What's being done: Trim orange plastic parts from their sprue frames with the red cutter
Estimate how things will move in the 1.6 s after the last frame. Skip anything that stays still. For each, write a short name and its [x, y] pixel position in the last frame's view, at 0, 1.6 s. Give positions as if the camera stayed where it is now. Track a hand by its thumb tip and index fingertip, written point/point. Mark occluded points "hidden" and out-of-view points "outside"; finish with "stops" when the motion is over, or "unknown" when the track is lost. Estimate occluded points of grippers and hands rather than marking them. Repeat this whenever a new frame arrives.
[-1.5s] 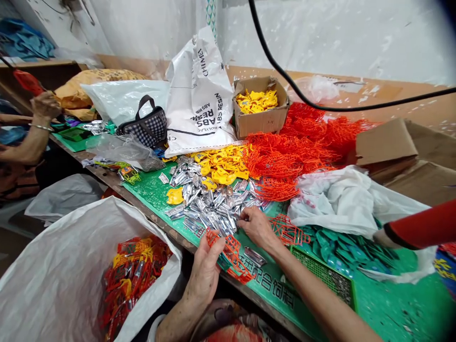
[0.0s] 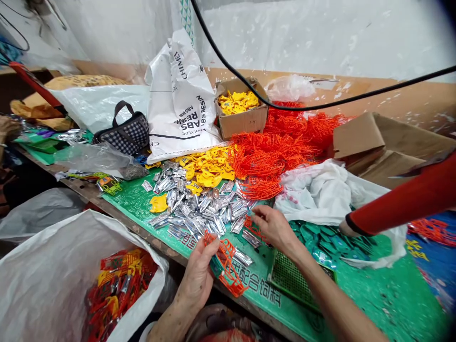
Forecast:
orange plastic lattice frame with green piece: [227, 264] [233, 254]
left hand: [219, 241]/[219, 238] [224, 229]/[222, 231]
right hand: [251, 218]/[247, 220] [242, 239]/[241, 232]

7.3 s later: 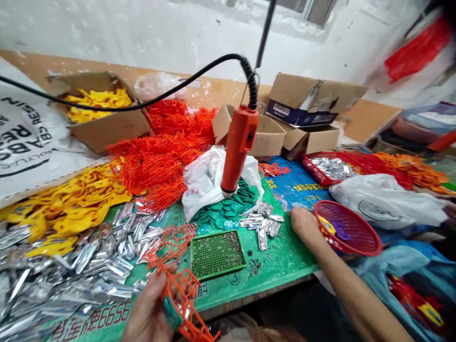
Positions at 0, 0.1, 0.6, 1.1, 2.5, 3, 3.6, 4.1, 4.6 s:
orange plastic lattice frame with green piece: [182, 302] [187, 299] [166, 281] [167, 279] hidden hidden [190, 286] [177, 279] [180, 282]
small silver plastic piece: hidden hidden hidden hidden hidden hidden [270, 218] [209, 264] [190, 259]
left hand: [167, 274]/[171, 270] [170, 267]/[173, 265] [153, 260]/[156, 259] [152, 263]/[154, 267] unknown
right hand: [290, 216]/[294, 213] [292, 217]/[291, 214] [186, 270]/[195, 263] [184, 266]/[194, 257] [184, 251]/[179, 236] [267, 200]/[268, 195] [267, 217]/[265, 221] [208, 275]/[213, 275] [190, 264]/[194, 267]

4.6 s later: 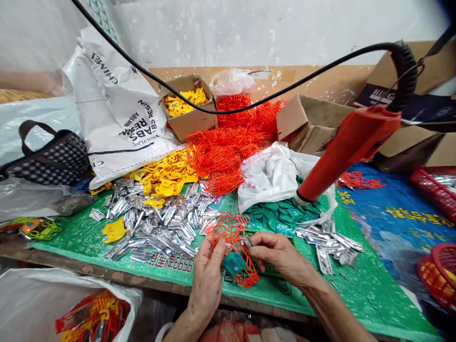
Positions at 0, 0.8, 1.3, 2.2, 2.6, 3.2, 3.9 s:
orange plastic lattice frame with green piece: [237, 260] [240, 249] [246, 250] [248, 254] stops
small silver plastic piece: [247, 244] [247, 255] [249, 263] hidden hidden hidden hidden
left hand: [225, 238]/[224, 241] [228, 261]/[231, 237] [242, 257]/[249, 256] [245, 276]/[255, 271] [246, 279]/[256, 275] [239, 277]/[252, 269] [233, 279]/[245, 279]
right hand: [248, 249]/[249, 253] [251, 258]/[255, 265] [256, 265]/[259, 256] [264, 273]/[260, 274] [264, 274]/[261, 277] [261, 272]/[254, 269] [266, 275]/[257, 273]

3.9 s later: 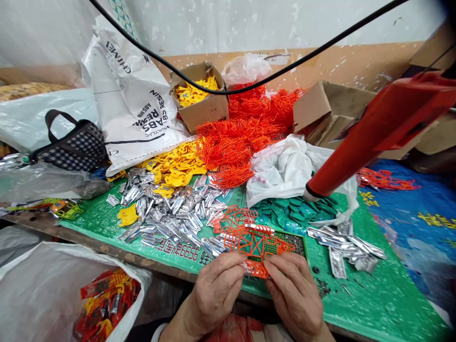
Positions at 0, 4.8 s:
right hand: [272, 271]/[262, 268] [329, 164]/[329, 160]

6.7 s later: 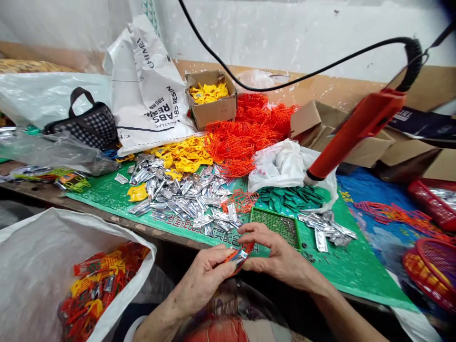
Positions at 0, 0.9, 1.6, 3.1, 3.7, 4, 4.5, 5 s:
orange plastic lattice frame with green piece: [239, 256] [257, 255] [250, 250] [254, 253] [254, 258] [253, 257] [255, 260] [248, 245]
red corded electric screwdriver: [353, 135] [353, 135] [323, 169] [320, 178] [363, 200] [358, 198] [363, 202] [373, 196]
small silver plastic piece: [239, 256] [254, 257] [248, 245] [253, 246] [256, 250] [255, 249] [256, 252] [247, 239]
left hand: [240, 262]/[245, 278] [255, 262]/[260, 279] [252, 247]/[259, 256] [259, 253]/[265, 255] [264, 256]/[268, 262] [265, 256]/[268, 259] [263, 259]/[266, 258] [254, 243]/[256, 239]
right hand: [242, 266]/[238, 249] [319, 210]/[325, 192] [283, 189]/[286, 177] [282, 192]/[288, 192] [301, 219]/[311, 176] [294, 222]/[304, 179] [288, 230]/[299, 192] [312, 210]/[329, 173]

